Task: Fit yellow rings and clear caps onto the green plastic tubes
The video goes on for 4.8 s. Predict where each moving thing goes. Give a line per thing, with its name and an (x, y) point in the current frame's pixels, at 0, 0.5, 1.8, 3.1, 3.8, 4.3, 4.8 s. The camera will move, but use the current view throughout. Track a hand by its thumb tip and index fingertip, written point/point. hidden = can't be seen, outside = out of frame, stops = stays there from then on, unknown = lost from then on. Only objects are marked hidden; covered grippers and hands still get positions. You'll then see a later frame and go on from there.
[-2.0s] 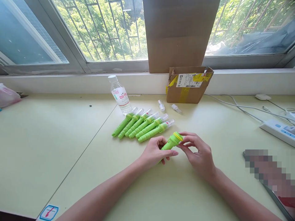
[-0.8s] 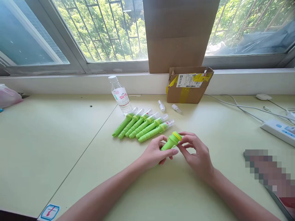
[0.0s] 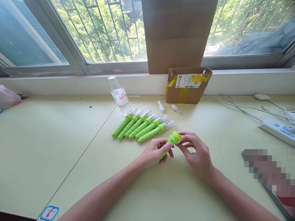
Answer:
left hand: (174, 144)/(174, 150) (176, 147)/(168, 148) (176, 148)/(166, 147) (173, 145)/(177, 153) (173, 144)/(174, 155) (172, 144)/(174, 156) (174, 142)/(172, 150)

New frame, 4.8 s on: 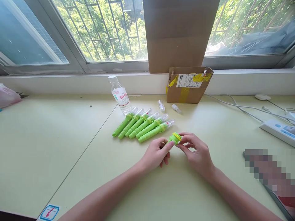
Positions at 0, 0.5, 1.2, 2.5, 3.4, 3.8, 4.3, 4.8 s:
left hand: (175, 142)/(172, 150) (173, 140)/(173, 149) (178, 149)/(171, 147) (176, 145)/(177, 150) (174, 141)/(170, 148) (172, 141)/(169, 146) (177, 147)/(171, 146) (177, 148)/(171, 147)

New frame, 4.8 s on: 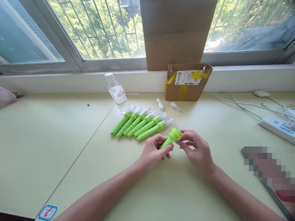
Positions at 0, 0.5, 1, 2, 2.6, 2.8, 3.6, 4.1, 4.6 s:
left hand: (175, 146)/(170, 146) (175, 145)/(175, 147) (177, 149)/(171, 148) (177, 147)/(172, 146) (175, 149)/(168, 149) (174, 149)/(166, 150) (173, 142)/(167, 148) (175, 147)/(167, 144) (174, 145)/(162, 148)

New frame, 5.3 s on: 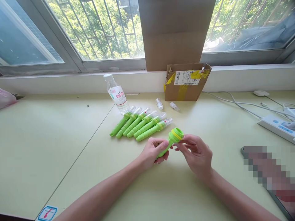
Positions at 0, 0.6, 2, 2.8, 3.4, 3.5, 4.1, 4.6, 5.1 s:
left hand: (169, 141)/(171, 152) (174, 144)/(173, 143) (174, 143)/(167, 150) (177, 150)/(167, 148) (175, 147)/(174, 151) (175, 147)/(173, 152) (175, 145)/(172, 146) (171, 144)/(168, 146) (174, 146)/(169, 146)

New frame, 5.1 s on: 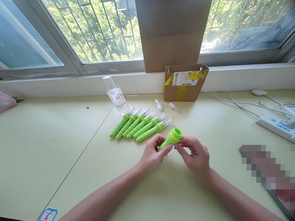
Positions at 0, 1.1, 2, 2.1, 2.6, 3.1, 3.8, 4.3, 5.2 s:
left hand: (173, 146)/(169, 147) (174, 147)/(163, 146) (175, 149)/(167, 146) (175, 148)/(165, 145) (168, 142)/(169, 146) (172, 144)/(167, 144) (174, 147)/(164, 145) (171, 145)/(169, 140) (171, 145)/(167, 145)

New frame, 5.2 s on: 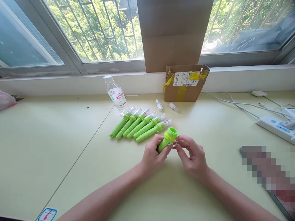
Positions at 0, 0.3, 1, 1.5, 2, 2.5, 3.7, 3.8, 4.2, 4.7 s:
green plastic tube with yellow ring: (165, 142) (166, 141) (165, 142) (165, 141) (166, 141) (165, 142) (160, 145) (160, 145) (162, 144) (164, 144)
left hand: (172, 145)/(167, 145) (169, 144)/(170, 148) (169, 145)/(168, 144) (169, 143)/(170, 141) (166, 141)/(168, 141) (171, 143)/(169, 143) (161, 135)/(169, 154) (162, 136)/(172, 146) (170, 139)/(168, 133) (171, 140)/(166, 130)
right hand: (178, 147)/(176, 139) (178, 148)/(176, 139) (178, 149)/(175, 139) (178, 148)/(175, 139) (178, 148)/(176, 138) (178, 148)/(176, 138) (177, 149)/(171, 137) (177, 148)/(172, 137) (178, 143)/(177, 144) (182, 125)/(182, 124)

